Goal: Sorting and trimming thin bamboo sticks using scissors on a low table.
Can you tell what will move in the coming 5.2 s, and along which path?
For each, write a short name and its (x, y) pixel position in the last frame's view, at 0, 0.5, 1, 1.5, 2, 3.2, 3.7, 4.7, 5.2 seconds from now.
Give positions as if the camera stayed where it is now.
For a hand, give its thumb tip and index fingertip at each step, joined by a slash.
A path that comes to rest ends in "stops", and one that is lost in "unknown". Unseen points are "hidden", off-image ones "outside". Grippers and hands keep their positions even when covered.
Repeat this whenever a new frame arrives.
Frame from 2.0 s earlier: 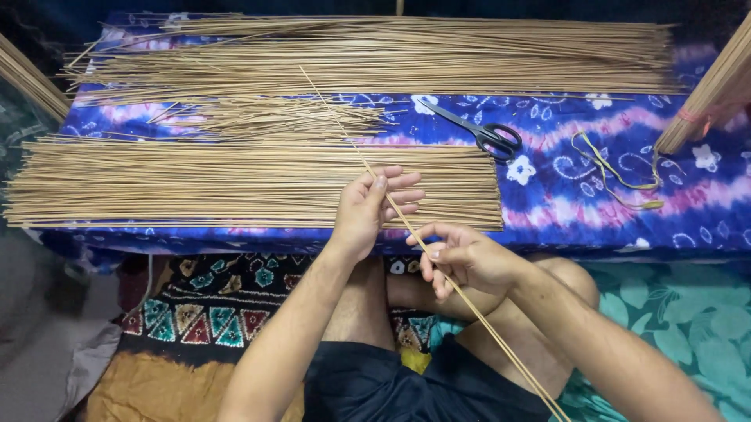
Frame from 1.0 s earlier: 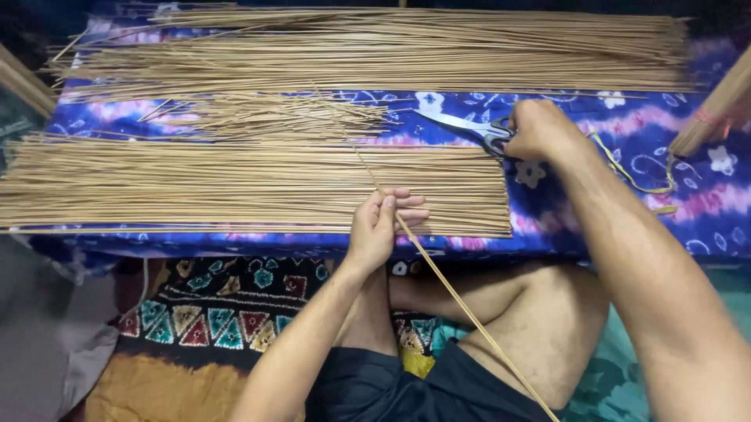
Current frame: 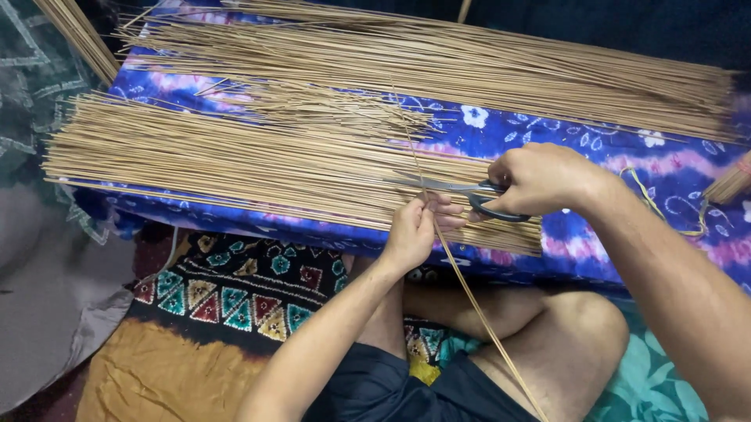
black-handled scissors: (472, 191) (473, 189) (520, 149) (529, 151) stops
thin bamboo stick: (451, 258) (453, 261) (480, 312) (502, 308) (545, 258) (461, 230) (340, 200) hidden hidden
left hand: (430, 203)/(447, 201) (433, 204)/(452, 204) (437, 206)/(450, 205) (415, 178)/(435, 170) (308, 147)/(308, 129) (460, 228)/(456, 227) (434, 219)/(432, 217) (445, 211)/(444, 190) unknown
right hand: (484, 211)/(512, 203) (481, 216)/(515, 203) (539, 164)/(556, 162) (462, 226)/(449, 233) (493, 235)/(483, 250) (473, 238)/(476, 243) (510, 234)/(510, 239) (538, 202)/(542, 195) (540, 206)/(539, 192)

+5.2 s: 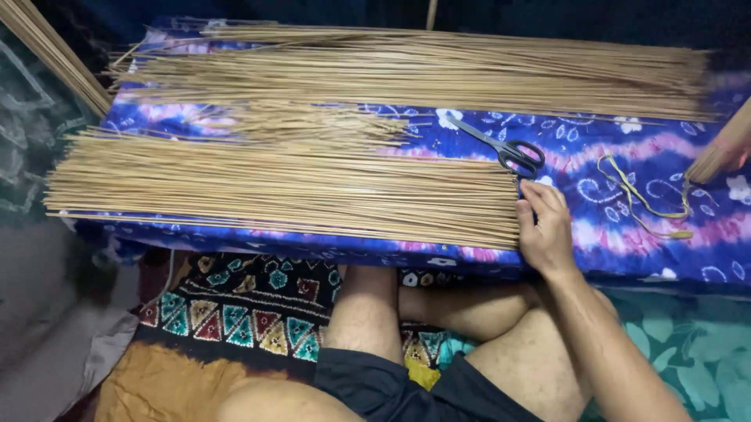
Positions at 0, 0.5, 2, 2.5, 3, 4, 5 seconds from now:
right hand: (519, 201)/(519, 187) (510, 205)/(519, 187) (558, 199)/(528, 176) (550, 197)/(525, 176) (539, 215)/(534, 182) (498, 263)/(544, 205) (506, 170)/(500, 167)

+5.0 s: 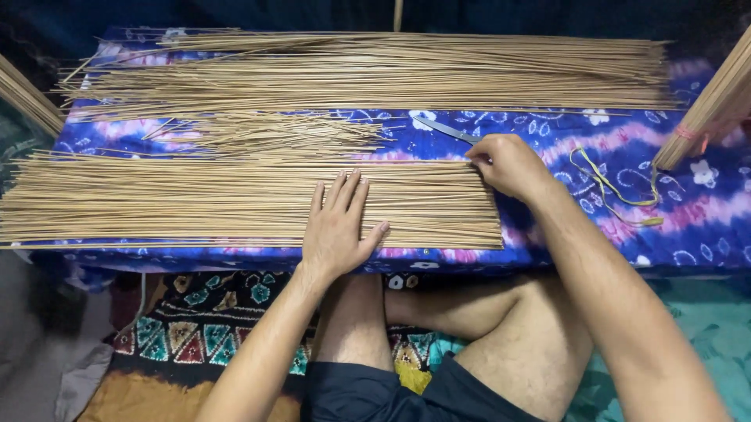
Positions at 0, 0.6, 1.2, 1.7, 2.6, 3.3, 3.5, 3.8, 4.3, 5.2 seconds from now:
thin bamboo stick: hidden hidden hidden hidden (417, 106) (402, 142) (384, 195) (372, 227) (358, 251) (272, 222)
left hand: (387, 226)/(365, 182) (388, 225)/(367, 181) (389, 224)/(366, 181) (389, 224)/(366, 181) (391, 223)/(370, 179) (386, 220)/(363, 180) (372, 217)/(364, 190) (355, 233)/(356, 232) (381, 244)/(382, 246) (382, 207)/(390, 210)
right hand: (477, 164)/(470, 160) (484, 167)/(488, 165) (486, 162)/(485, 162) (490, 164)/(482, 163) (420, 101)/(421, 95) (416, 143)/(414, 143) (401, 193)/(401, 192) (428, 224)/(429, 224) (427, 240)/(428, 241) (495, 216)/(493, 212)

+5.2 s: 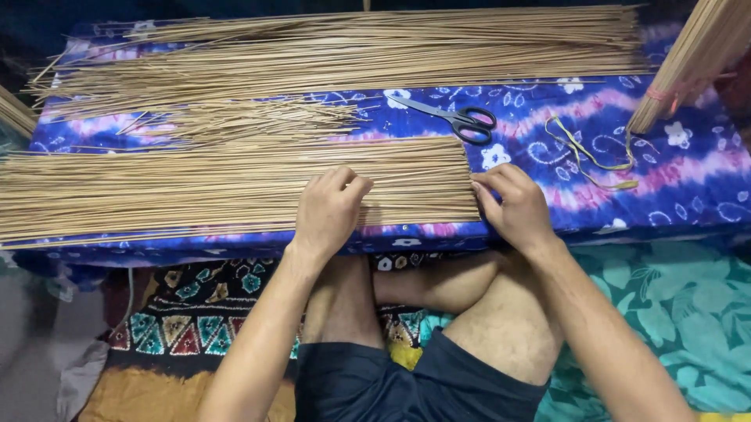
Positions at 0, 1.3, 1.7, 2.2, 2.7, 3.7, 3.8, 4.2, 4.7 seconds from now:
thin bamboo stick: (252, 205) (251, 199) (233, 224) (224, 241) (249, 236) (396, 225) (407, 224) (486, 243) (517, 248)
left hand: (361, 184)/(369, 187) (357, 184)/(362, 178) (363, 195)/(366, 195) (361, 211)/(361, 213) (379, 224)/(376, 222) (389, 232)/(385, 231) (373, 227)/(371, 225) (384, 233)/(379, 233) (365, 226)/(361, 228)
right hand: (475, 186)/(472, 183) (471, 177)/(467, 173) (489, 174)/(499, 157) (474, 192)/(495, 163) (430, 224)/(424, 221) (413, 236)/(406, 233) (430, 228)/(422, 223) (412, 241)/(408, 240) (440, 242)/(436, 240)

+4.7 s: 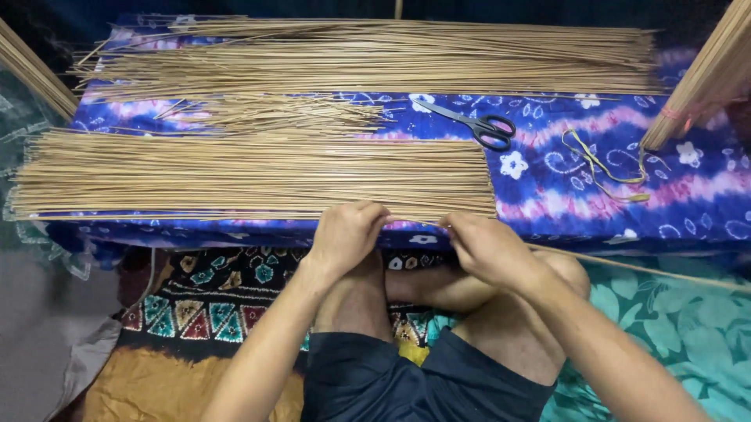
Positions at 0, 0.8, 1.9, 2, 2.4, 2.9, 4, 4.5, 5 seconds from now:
black-handled scissors: (473, 124) (473, 124) (478, 126) (476, 125) (478, 124) (503, 137) (420, 164) stops
thin bamboo stick: (528, 246) (455, 227) (428, 220) stops
left hand: (385, 218)/(381, 220) (371, 186)/(383, 175) (389, 174)/(402, 166) (388, 174)/(400, 165) (389, 173)/(402, 165) (392, 172)/(402, 165) (395, 176)/(409, 171) stops
right hand: (455, 237)/(450, 236) (445, 218)/(431, 218) (497, 128)/(501, 116) (496, 128)/(506, 114) (501, 142)/(505, 132) (518, 159)/(531, 149) (442, 181)/(471, 165) stops

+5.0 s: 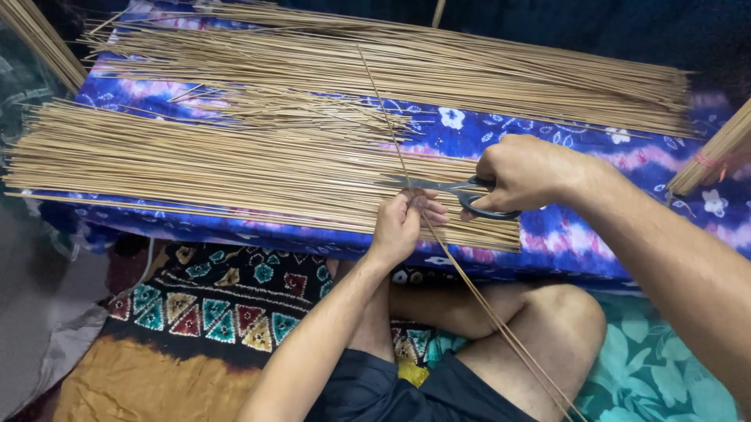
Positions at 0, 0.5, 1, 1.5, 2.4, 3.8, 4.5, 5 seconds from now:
black-handled scissors: (454, 189) (453, 182) (453, 177) (470, 162) (507, 148) stops
thin bamboo stick: (445, 249) (443, 247) (443, 248) (492, 315) (494, 301) (427, 223) (310, 206) (304, 193)
left hand: (419, 197)/(433, 195) (417, 198)/(433, 196) (416, 200)/(432, 196) (415, 197)/(432, 194) (403, 184)/(418, 178) (372, 222)/(378, 222) (390, 217)/(391, 219) (378, 198)/(377, 201)
right hand: (472, 213)/(504, 200) (473, 209)/(500, 187) (486, 172)/(489, 171) (479, 171)/(497, 156) (477, 194)/(476, 187) (506, 239)/(498, 232) (490, 230)/(487, 227) (535, 214)/(537, 202)

